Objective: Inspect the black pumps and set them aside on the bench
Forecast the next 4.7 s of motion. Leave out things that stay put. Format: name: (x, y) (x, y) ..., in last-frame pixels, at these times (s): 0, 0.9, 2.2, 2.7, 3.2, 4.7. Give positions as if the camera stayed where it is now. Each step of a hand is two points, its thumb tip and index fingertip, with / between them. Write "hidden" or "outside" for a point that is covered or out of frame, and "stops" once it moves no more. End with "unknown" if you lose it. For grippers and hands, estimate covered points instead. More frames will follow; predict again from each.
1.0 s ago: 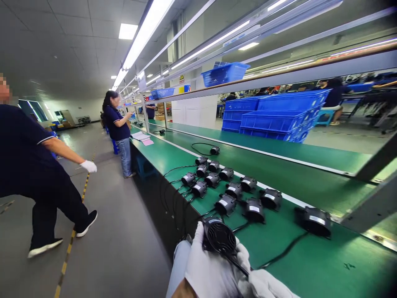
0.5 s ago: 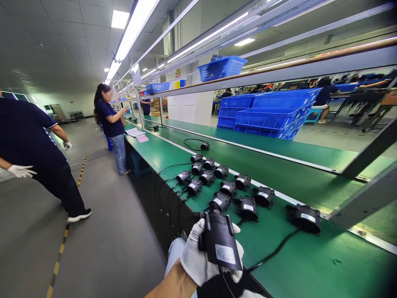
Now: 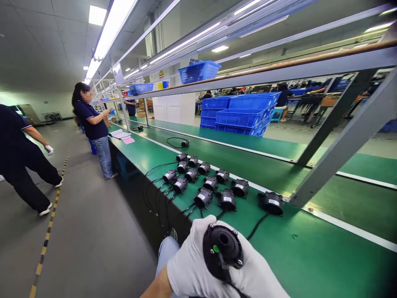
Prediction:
black pump with cable: (222, 250) (234, 245) (342, 197) (281, 141) (277, 162) (253, 158)
black pump with cable: (271, 202) (271, 202) (271, 202) (271, 202) (271, 202) (258, 239)
left hand: outside/(215, 220) (204, 263)/outside (196, 134)/(194, 137) unknown
right hand: (215, 249)/(214, 224) (224, 260)/(215, 227) unknown

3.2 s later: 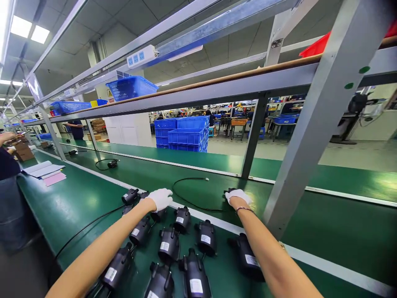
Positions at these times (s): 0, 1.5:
black pump with cable: (232, 195) outside
black pump with cable: (249, 254) outside

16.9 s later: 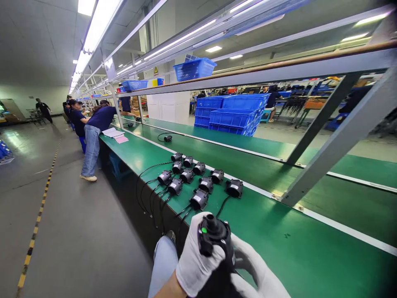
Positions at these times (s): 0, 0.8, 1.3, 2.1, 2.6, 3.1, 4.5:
black pump with cable: (215, 238) (225, 251) (239, 248) (254, 242) (260, 240) (299, 265) hidden
left hand: (221, 245)/(211, 217) (203, 245)/(206, 219) unknown
right hand: (227, 271)/(223, 236) (220, 260)/(214, 229) (231, 261)/(222, 226) (246, 251)/(235, 220) (250, 248)/(243, 218) (284, 255)/(279, 235) unknown

